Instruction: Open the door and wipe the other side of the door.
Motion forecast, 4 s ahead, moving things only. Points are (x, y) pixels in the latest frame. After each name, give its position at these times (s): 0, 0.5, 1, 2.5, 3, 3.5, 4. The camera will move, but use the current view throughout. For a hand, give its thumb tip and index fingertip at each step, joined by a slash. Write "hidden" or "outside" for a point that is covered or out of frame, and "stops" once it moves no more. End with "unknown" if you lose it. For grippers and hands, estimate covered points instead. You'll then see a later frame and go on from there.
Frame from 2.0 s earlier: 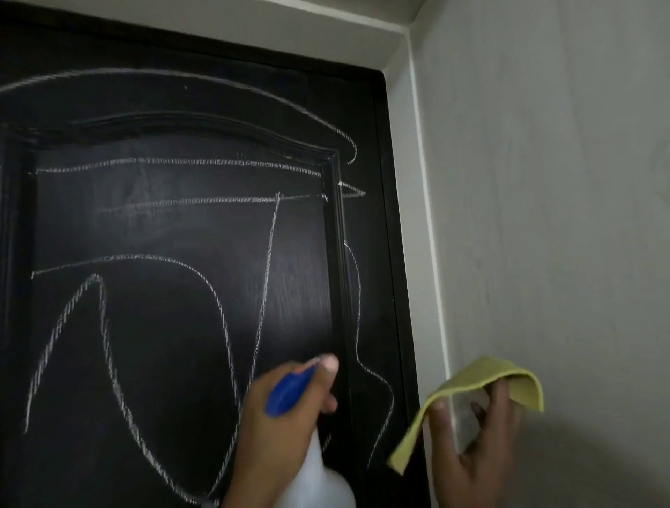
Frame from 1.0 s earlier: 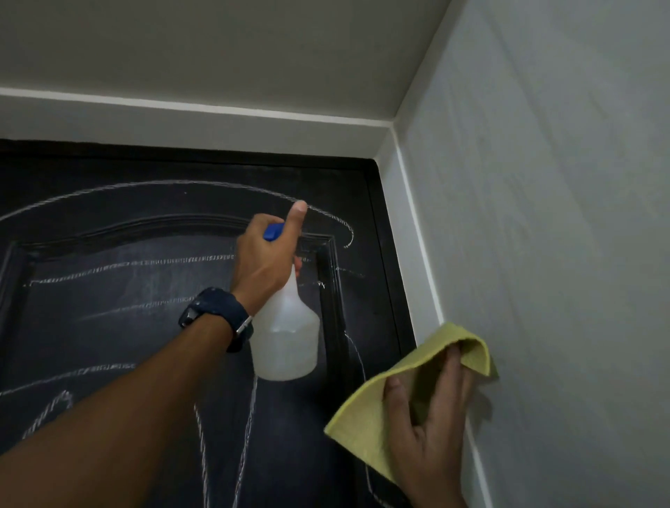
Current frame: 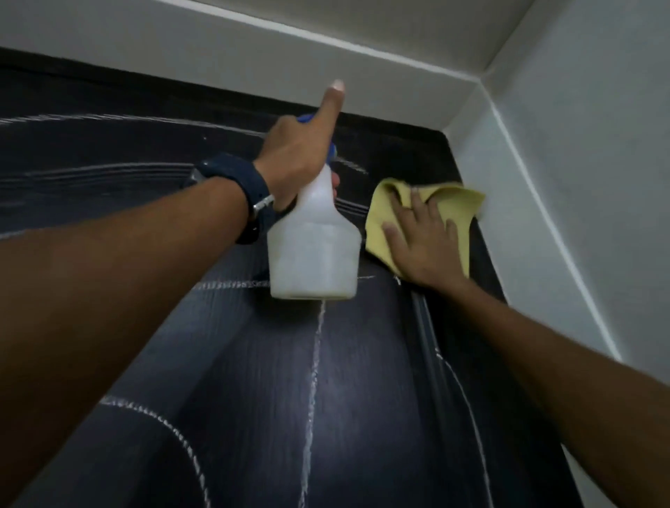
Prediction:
white spray bottle with blue nozzle: (314, 218) (328, 239) (293, 231) (164, 172) (116, 154) (6, 178) outside
yellow cleaning cloth: (421, 225) (423, 194) (421, 211) (332, 162) (289, 138) (248, 133) (119, 150)
left hand: (344, 80)/(338, 150) (365, 106)/(342, 166) (347, 87)/(322, 150) (205, 22)/(198, 104) (149, 8)/(152, 95) (54, 30)/(53, 111) outside
right hand: (388, 223)/(395, 196) (392, 186)/(400, 167) (388, 212)/(396, 183) (292, 155)/(297, 133) (254, 129)/(273, 112) (199, 122)/(226, 108) (58, 156)/(73, 126)

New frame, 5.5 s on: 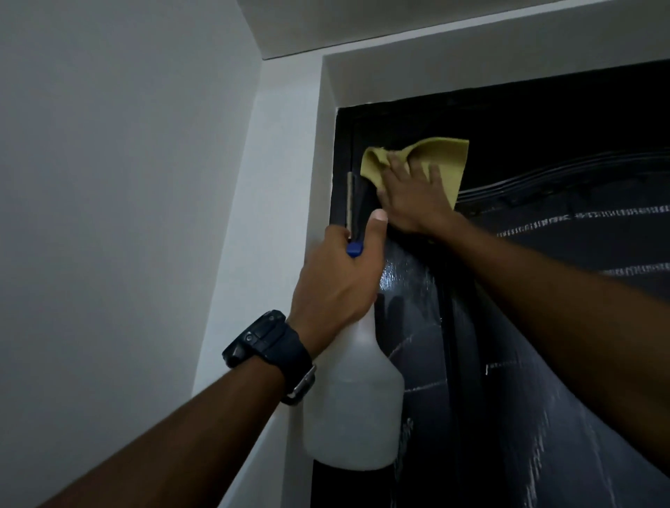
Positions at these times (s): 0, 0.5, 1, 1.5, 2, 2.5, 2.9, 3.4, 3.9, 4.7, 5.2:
white spray bottle with blue nozzle: (354, 369) (361, 357) outside outside outside outside outside outside outside outside (454, 467)
yellow cleaning cloth: (417, 175) (394, 135) (414, 411) (407, 483) outside outside (421, 461) (436, 426) (586, 460) (509, 269) (594, 473)
left hand: (389, 210)/(366, 251) (383, 210)/(361, 255) (352, 447)/(341, 425) (296, 493)/(308, 471) (341, 400)/(327, 412) outside/(343, 502) outside outside outside (475, 458)/outside (485, 358)/(470, 412)
right hand: (378, 192)/(385, 170) (362, 150)/(361, 131) (387, 457)/(380, 416) outside/(370, 477) outside outside (363, 494)/(381, 429) (381, 444)/(392, 397) (621, 445)/(567, 427) (457, 283)/(469, 234) (519, 485)/(527, 410)

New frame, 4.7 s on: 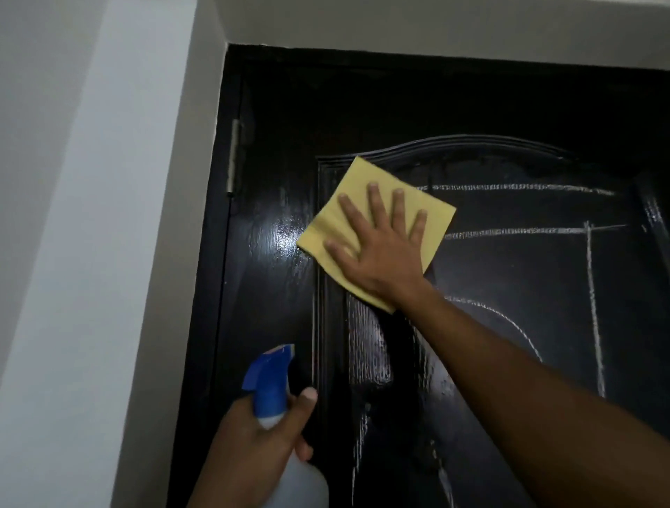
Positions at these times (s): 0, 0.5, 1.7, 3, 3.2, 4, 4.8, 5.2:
white spray bottle with blue nozzle: (281, 452) (295, 397) (362, 292) (421, 290) (423, 284) (552, 293) (594, 308) (613, 397)
yellow cleaning cloth: (375, 230) (411, 389) (494, 210) (537, 259) (551, 199) (625, 283) (630, 198) outside
left hand: (316, 388)/(307, 429) (331, 305)/(317, 351) (394, 217)/(380, 247) (463, 215)/(435, 246) (468, 210)/(444, 238) (592, 222)/(566, 246) (635, 236)/(605, 261) (632, 313)/(604, 345)
right hand: (331, 242)/(346, 196) (358, 405)/(374, 348) (464, 211)/(476, 180) (502, 271)/(506, 221) (513, 212)/(533, 170) (590, 317)/(608, 262) (598, 207)/(622, 178) (655, 408)/(669, 349)

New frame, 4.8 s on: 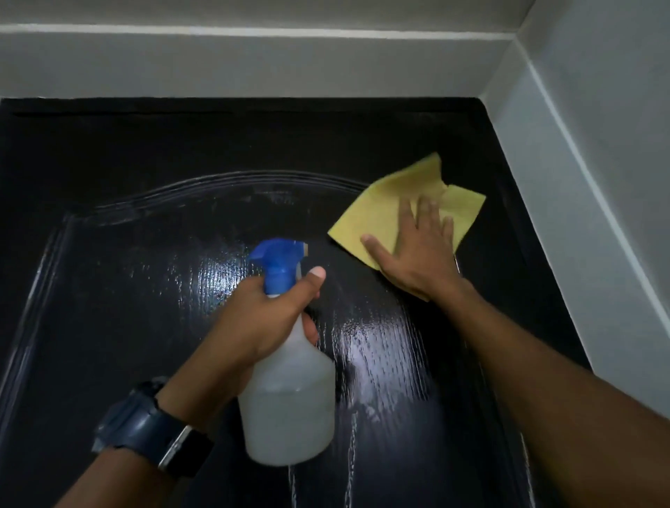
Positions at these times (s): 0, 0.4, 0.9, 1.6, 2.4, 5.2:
white spray bottle with blue nozzle: (286, 358) (264, 479) outside outside outside outside
yellow cleaning cloth: (408, 222) (443, 421) (425, 359) outside outside outside
left hand: (325, 269)/(320, 299) (301, 364)/(298, 403) (308, 435)/(283, 392) outside outside outside
right hand: (368, 234)/(408, 201) (397, 475)/(434, 393) (382, 407)/(412, 336) outside/(409, 496) outside/(374, 485) outside/(344, 486)

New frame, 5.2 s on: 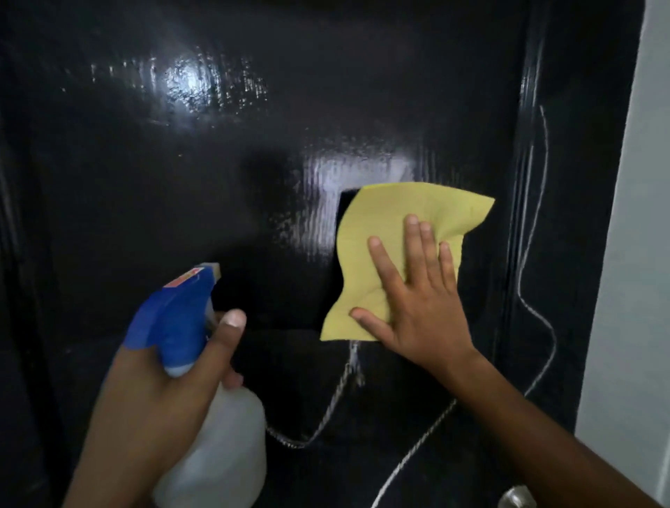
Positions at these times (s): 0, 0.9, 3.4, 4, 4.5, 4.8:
white spray bottle with blue nozzle: (199, 408) (315, 440) hidden hidden (367, 271) (452, 299)
yellow cleaning cloth: (403, 260) (471, 296) hidden hidden outside outside
left hand: (207, 325)/(202, 330) (329, 345)/(323, 378) unknown
right hand: (354, 305)/(378, 237) (418, 329)/(443, 269) unknown

